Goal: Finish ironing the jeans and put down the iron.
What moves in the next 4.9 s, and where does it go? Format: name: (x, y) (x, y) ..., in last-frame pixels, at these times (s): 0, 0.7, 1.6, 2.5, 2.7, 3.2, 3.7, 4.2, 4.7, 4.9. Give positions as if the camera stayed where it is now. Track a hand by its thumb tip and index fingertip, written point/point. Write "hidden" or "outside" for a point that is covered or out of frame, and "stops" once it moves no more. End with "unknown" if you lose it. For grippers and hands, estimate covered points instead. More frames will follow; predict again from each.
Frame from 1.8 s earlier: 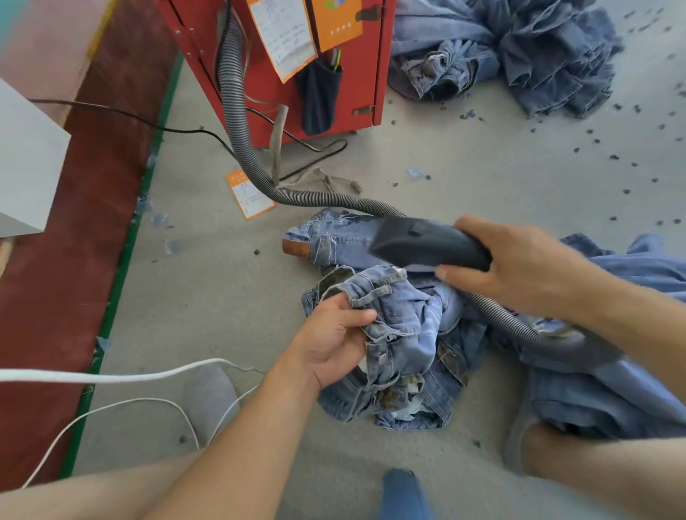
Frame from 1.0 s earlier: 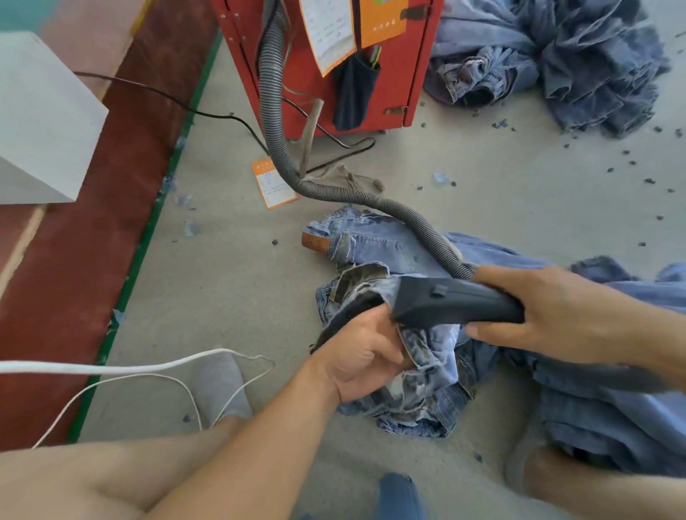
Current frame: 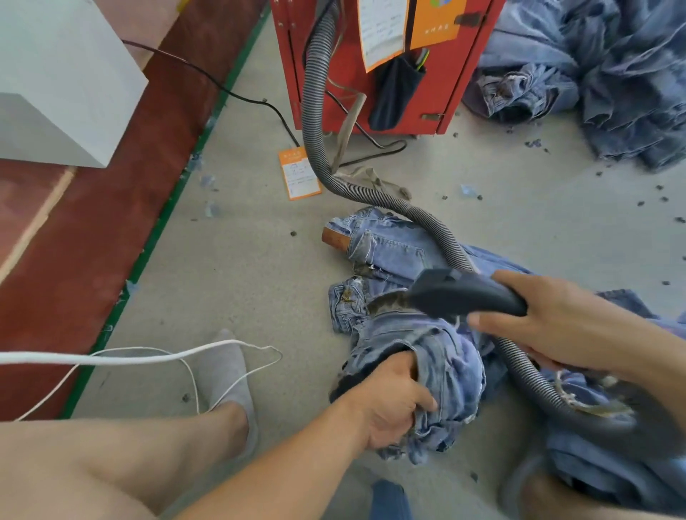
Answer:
dark handheld iron with grey hose: (466, 295) (509, 282) (491, 344) (471, 343) (473, 295) (503, 301) (495, 310) (449, 345) (520, 270) (502, 287)
blue jeans with camouflage pocket flaps: (431, 375) (431, 388) (448, 400) (480, 424) (463, 406) (407, 368) (396, 356) (390, 376) stops
left hand: (441, 404)/(462, 363) (400, 329)/(445, 349) (478, 437)/(478, 394) (478, 461)/(506, 427) (470, 458)/(501, 422) (390, 306)/(363, 329) (358, 335)/(367, 322) (360, 353)/(379, 338) (329, 380)/(327, 355) (326, 317)/(337, 337)
right hand: (473, 320)/(489, 314) (521, 314)/(535, 305) (500, 359)/(508, 356) (475, 359)/(491, 356) (467, 306)/(486, 309) (501, 317)/(522, 321) (499, 329)/(522, 330) (453, 363)/(473, 357) (516, 287)/(527, 292) (502, 306)/(523, 309)

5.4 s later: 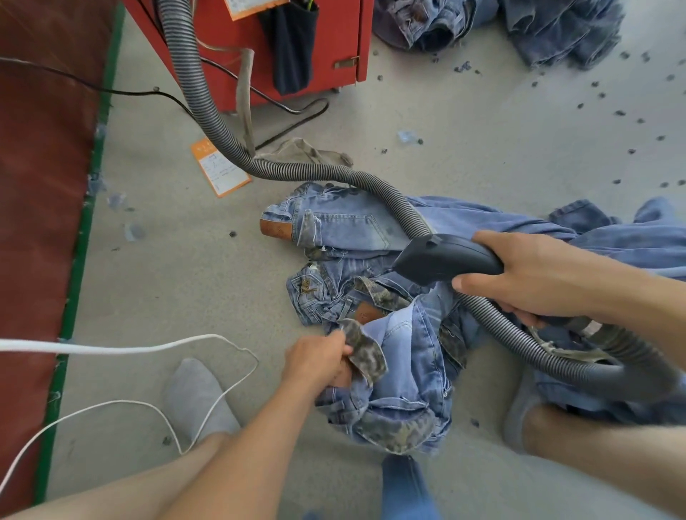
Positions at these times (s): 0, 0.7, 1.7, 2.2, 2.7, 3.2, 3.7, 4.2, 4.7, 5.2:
dark handheld iron with grey hose: (448, 259) (434, 282) (439, 265) (441, 241) (418, 270) (409, 289) (409, 301) (480, 189) (522, 138) (593, 92)
blue jeans with camouflage pocket flaps: (402, 375) (399, 367) (380, 342) (381, 335) (382, 337) (396, 366) (401, 370) (377, 311) (368, 249) (411, 288)
left hand: (343, 333)/(346, 346) (317, 340)/(331, 349) (296, 295)/(329, 298) (339, 305)/(337, 290) (346, 319)/(344, 291) (372, 395)/(375, 330) (363, 403)/(376, 345) (343, 344)/(345, 348) (356, 314)/(345, 303) (278, 218)/(304, 234)
right hand: (452, 279)/(475, 276) (441, 301)/(454, 289) (443, 288)/(461, 279) (448, 267)/(468, 264) (424, 291)/(439, 284) (416, 307)/(435, 299) (420, 311)/(437, 305) (482, 214)/(508, 212) (536, 179)/(554, 143) (602, 143)/(628, 106)

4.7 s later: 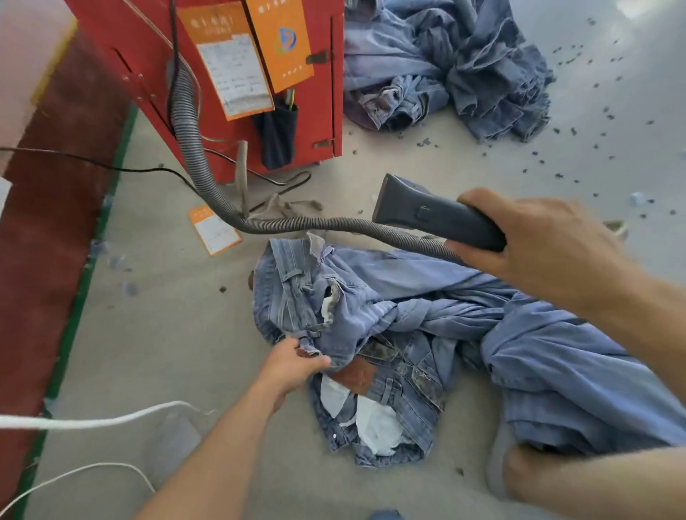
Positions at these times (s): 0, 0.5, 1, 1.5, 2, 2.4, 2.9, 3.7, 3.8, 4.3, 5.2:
dark handheld iron with grey hose: (439, 214) (482, 184) (478, 201) (478, 198) (478, 203) (450, 264) (432, 267) (442, 311) (441, 305) (408, 333) (377, 340)
blue jeans with camouflage pocket flaps: (343, 300) (382, 335) (394, 346) (343, 281) (333, 367) (357, 381) (354, 385) (369, 391) (363, 391) (345, 405) (333, 393)
left hand: (333, 360)/(323, 351) (262, 276)/(286, 289) (365, 369)/(361, 372) (349, 340)/(312, 331) (284, 462)/(277, 469) (307, 342)/(282, 343) (353, 399)/(359, 376) (370, 395)/(341, 353) (366, 399)/(321, 350) (290, 401)/(229, 421) (293, 374)/(308, 361)
right hand: (453, 244)/(463, 217) (492, 218)/(508, 192) (489, 229)/(500, 205) (486, 229)/(503, 208) (502, 226)/(512, 198) (465, 279)/(470, 265) (445, 278)/(452, 266) (462, 321)/(459, 302) (460, 318)/(457, 297) (425, 344)/(426, 323) (390, 355)/(390, 332)

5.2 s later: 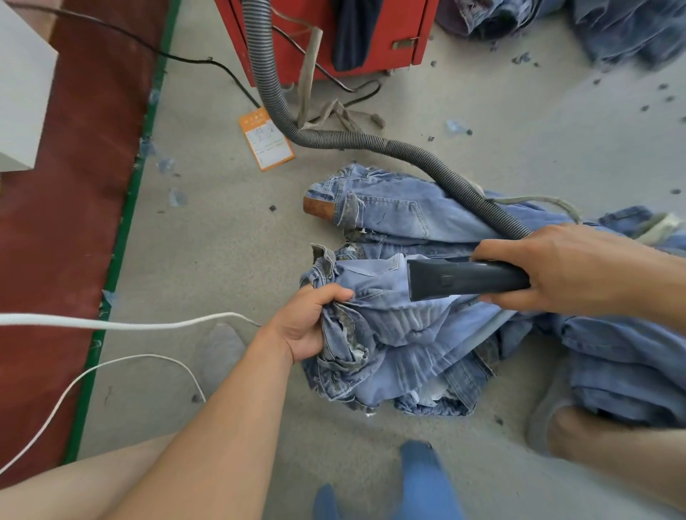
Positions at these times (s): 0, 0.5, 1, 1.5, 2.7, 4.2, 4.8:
dark handheld iron with grey hose: (467, 278) (476, 256) (476, 259) (506, 207) (530, 71) (584, 96) (533, 192)
blue jeans with camouflage pocket flaps: (397, 327) (410, 320) (414, 321) (423, 311) outside outside outside
blue jeans with brown leather patch: (394, 209) (394, 209) (394, 209) (394, 209) (394, 209) (441, 250) (431, 296)
left hand: (357, 302)/(370, 292) (365, 297)/(381, 276) (360, 288)/(383, 276) (349, 305)/(366, 292) (591, 315)/(598, 288) (347, 119)/(368, 158) (383, 319)/(371, 310)
right hand: (486, 296)/(482, 271) (490, 279)/(493, 253) (492, 280)/(493, 253) (519, 232)/(525, 210) (564, 95)/(573, 52) (582, 147)/(621, 121) (542, 247)/(589, 206)

